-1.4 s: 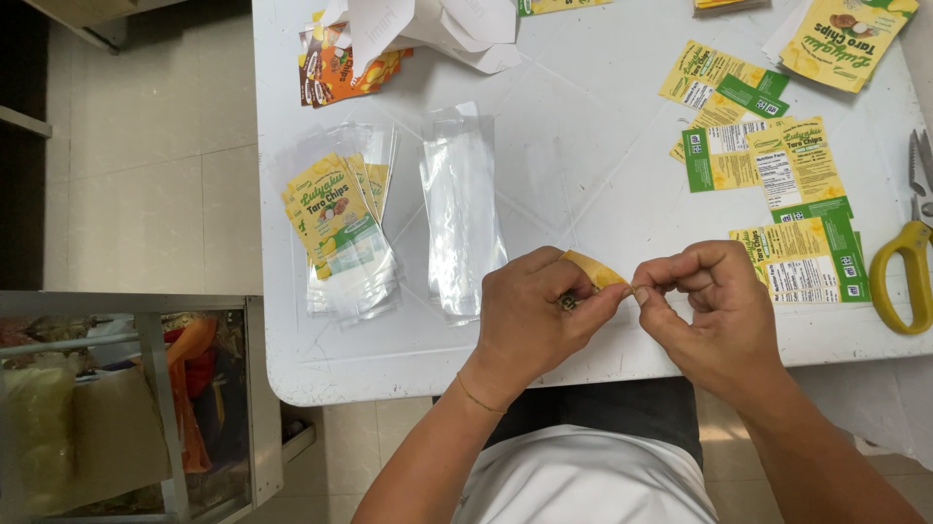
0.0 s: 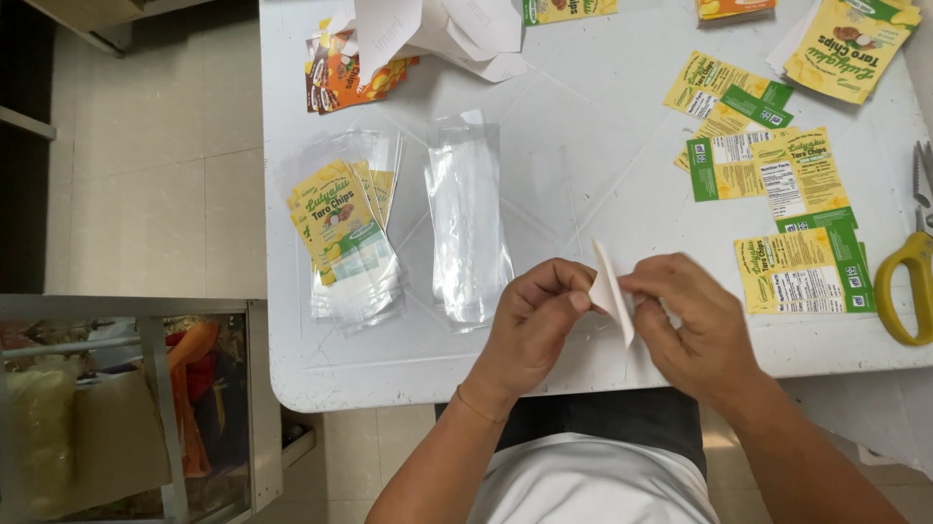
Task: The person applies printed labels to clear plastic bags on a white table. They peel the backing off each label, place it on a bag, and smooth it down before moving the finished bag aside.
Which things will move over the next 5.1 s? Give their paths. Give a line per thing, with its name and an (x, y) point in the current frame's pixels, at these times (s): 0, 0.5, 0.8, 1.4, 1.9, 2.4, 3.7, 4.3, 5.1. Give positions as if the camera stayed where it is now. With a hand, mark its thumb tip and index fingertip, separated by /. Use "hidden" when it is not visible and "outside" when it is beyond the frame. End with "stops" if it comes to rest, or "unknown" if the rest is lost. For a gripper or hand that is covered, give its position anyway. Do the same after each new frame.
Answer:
yellow-green taro chips label: (606, 291) (610, 321) (593, 265) (584, 237) (580, 232) (580, 231) (579, 231) (580, 232) (590, 216)
left hand: (590, 296)/(595, 300) (621, 303)/(615, 289) (586, 270)/(558, 208) (576, 247)/(566, 231) (571, 259)/(562, 221) (573, 260)/(562, 220) (571, 261)/(561, 220) (571, 261)/(561, 224) (566, 228)/(534, 160)
right hand: (644, 291)/(619, 280) (619, 314)/(613, 308) (598, 257)/(614, 265) (605, 239)/(628, 226) (610, 239)/(628, 229) (608, 236)/(628, 228) (608, 231)/(627, 226) (610, 157)/(629, 159) (599, 211)/(590, 206)

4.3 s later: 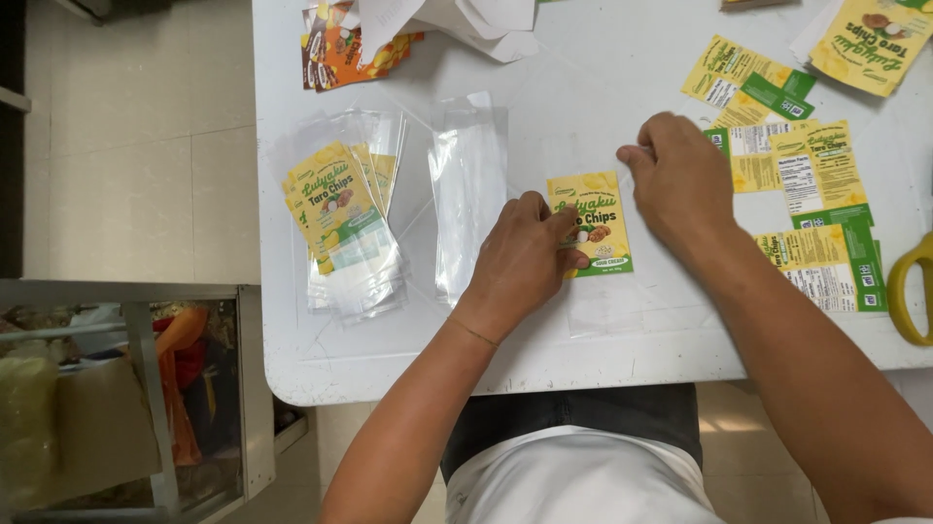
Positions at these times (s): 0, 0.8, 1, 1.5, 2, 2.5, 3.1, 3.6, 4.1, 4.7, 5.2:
yellow-green taro chips label: (589, 224) (599, 207) (583, 224) (582, 228) (581, 228) (582, 230) (584, 242) (457, 227) (340, 213) stops
white label backing paper: hidden hidden (584, 302) (438, 92) (409, 6) outside outside hidden hidden hidden hidden
clear plastic bag: (592, 234) (592, 234) (592, 234) (586, 242) (585, 240) (585, 241) (585, 253) (470, 219) (342, 222) stops
clear plastic bag: hidden hidden hidden hidden hidden hidden (463, 217) (463, 217) (463, 217) (472, 252) (573, 246)
left hand: (581, 255)/(572, 216) (579, 221)/(548, 148) (546, 336)/(535, 279) (424, 131)/(412, 127) (389, 69)/outside outside (626, 359)/(605, 290) (354, 264)/(364, 239) (417, 339)/(387, 293) (520, 387)/(494, 322) (555, 331)/(591, 304)
right hand: (625, 147)/(644, 149) (611, 203)/(602, 197) (588, 229)/(600, 203) (566, 289)/(558, 263) (564, 294)/(555, 265) (564, 294)/(556, 266) (632, 293)/(620, 264) (690, 281)/(688, 259) (675, 284)/(677, 260) (767, 240)/(769, 220) (753, 248)/(755, 226)

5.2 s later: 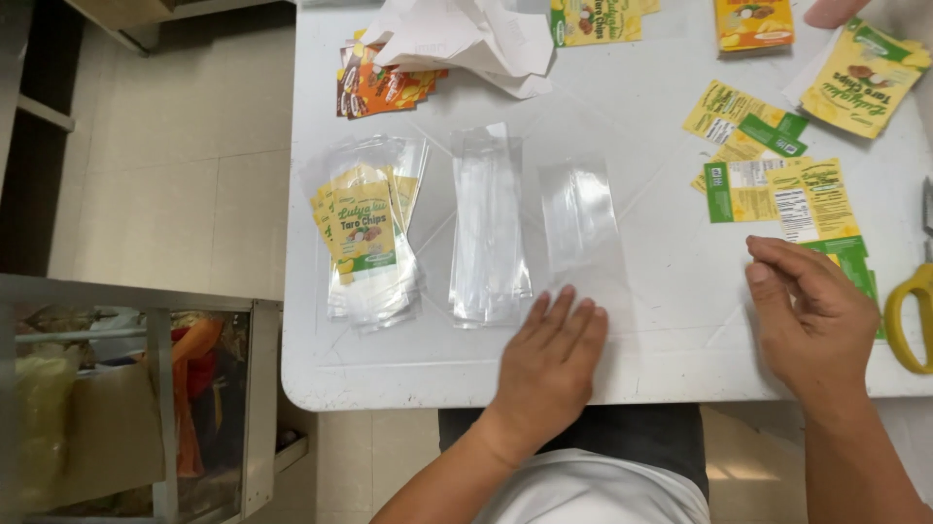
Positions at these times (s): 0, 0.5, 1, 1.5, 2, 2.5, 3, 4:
yellow-green taro chips label: (859, 82) (870, 76) (862, 86) (635, 304) (618, 322) (606, 358) (594, 353) (596, 355)
left hand: (567, 341)/(602, 315) (651, 364)/(631, 344) (647, 365)/(634, 347) (577, 288)/(571, 260) (594, 318)/(570, 275) (617, 332)/(620, 328) (623, 330)/(602, 336) (628, 336)/(604, 338)
right hand: (756, 268)/(758, 247) (841, 143)/(872, 83) (833, 125)/(871, 155) (671, 340)/(663, 327) (664, 328)/(656, 295) (646, 344)/(643, 325) (645, 344)/(652, 320) (646, 347)/(662, 327)

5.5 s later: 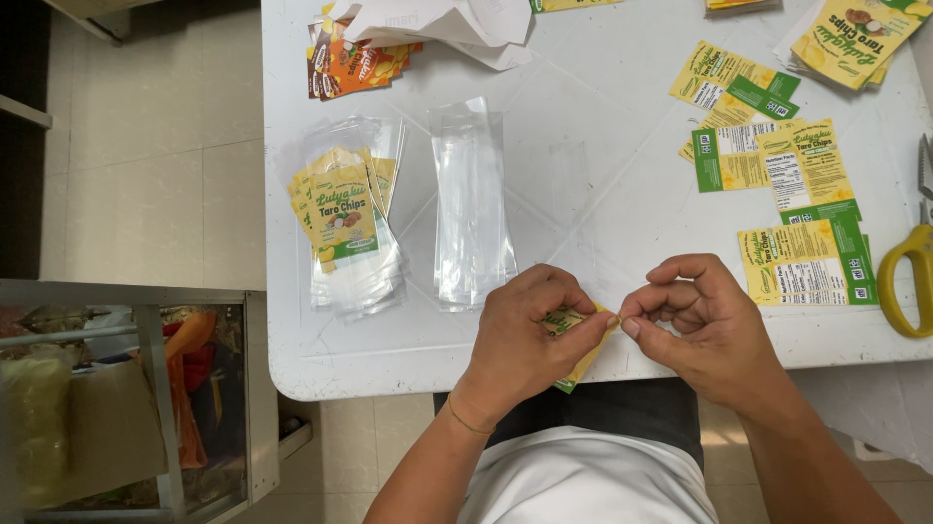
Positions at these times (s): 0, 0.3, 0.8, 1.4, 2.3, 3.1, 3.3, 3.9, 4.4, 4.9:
yellow-green taro chips label: (577, 342) (578, 342) (578, 343) (577, 340) (582, 290) (585, 264) (585, 263) (604, 316) (608, 290) (610, 323)
left hand: (609, 318)/(588, 320) (610, 318)/(586, 321) (610, 316)/(589, 321) (607, 316)/(590, 320) (597, 291)/(583, 286) (610, 307)/(613, 309) (607, 307)/(610, 311) (594, 321)/(599, 326) (605, 310)/(615, 305) (599, 300)/(598, 295)
right hand: (631, 328)/(654, 284) (633, 326)/(653, 287) (629, 327)/(650, 288) (627, 326)/(649, 292) (642, 312)/(681, 282) (631, 309)/(633, 304) (632, 312)/(627, 304) (650, 296)/(650, 294) (606, 324)/(596, 305) (619, 325)/(607, 318)

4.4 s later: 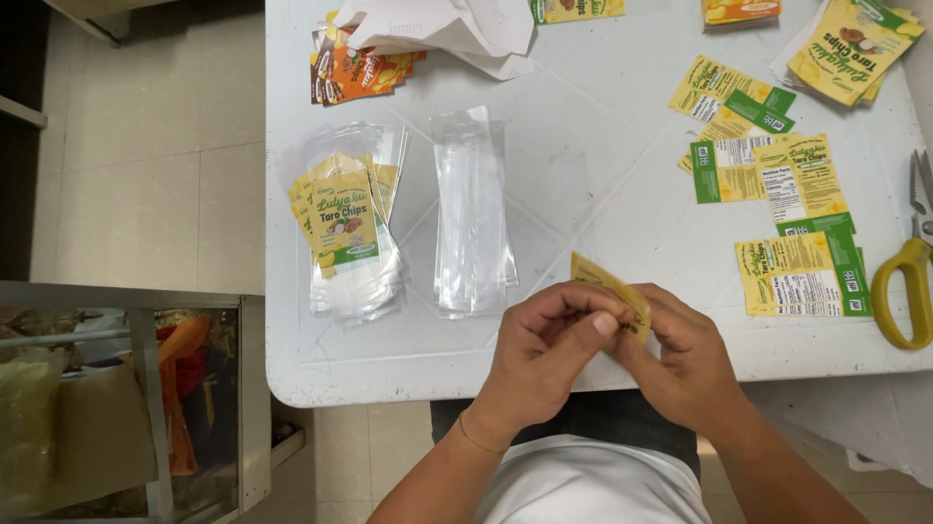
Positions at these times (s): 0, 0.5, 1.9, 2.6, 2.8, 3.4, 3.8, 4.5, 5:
yellow-green taro chips label: (611, 298) (612, 331) (591, 233) stops
left hand: (609, 318)/(618, 312) (601, 308)/(600, 303) (588, 256)/(575, 247) (588, 252)/(575, 239) stops
right hand: (607, 332)/(597, 312) (621, 333)/(608, 325) (615, 262)/(633, 267) (614, 259)/(634, 261) stops

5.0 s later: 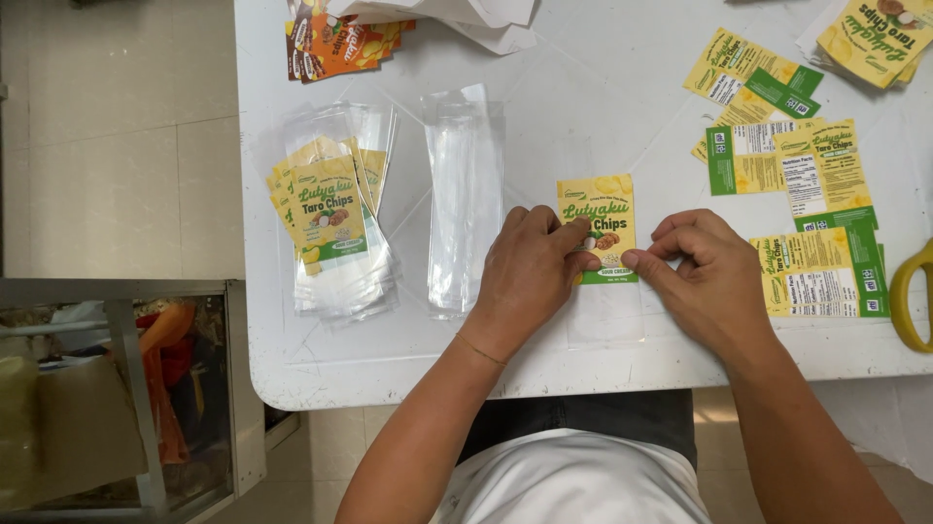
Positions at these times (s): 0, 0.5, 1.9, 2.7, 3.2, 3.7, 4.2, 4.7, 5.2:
yellow-green taro chips label: (598, 230) (599, 230) (617, 199) (582, 239) (604, 278) (348, 198) (362, 201) (379, 205) (379, 205)
white label backing paper: hidden hidden (629, 237) (445, 372) (339, 328) (150, 263) outside outside outside
clear plastic bag: (599, 239) (599, 239) (599, 239) (589, 245) (614, 280) (358, 204) (368, 209) (380, 216) (380, 216)
clear plastic bag: hidden hidden hidden (444, 224) (444, 224) (444, 224) (444, 224) (473, 236) (489, 241)
left hand: (594, 252)/(583, 232) (592, 256)/(589, 227) (592, 210)/(556, 136) (421, 357)/(425, 348) (326, 342)/(330, 319) (239, 351)/(192, 295) outside (527, 415)/(480, 304) (508, 345)/(513, 320)
right hand: (627, 256)/(648, 263) (596, 213)/(650, 180) (616, 203)/(613, 199) (558, 321)/(563, 276) (632, 377)/(605, 340) (359, 307)/(360, 253) (585, 370)/(587, 346) (851, 249)/(874, 224) (862, 112)/(900, 65)

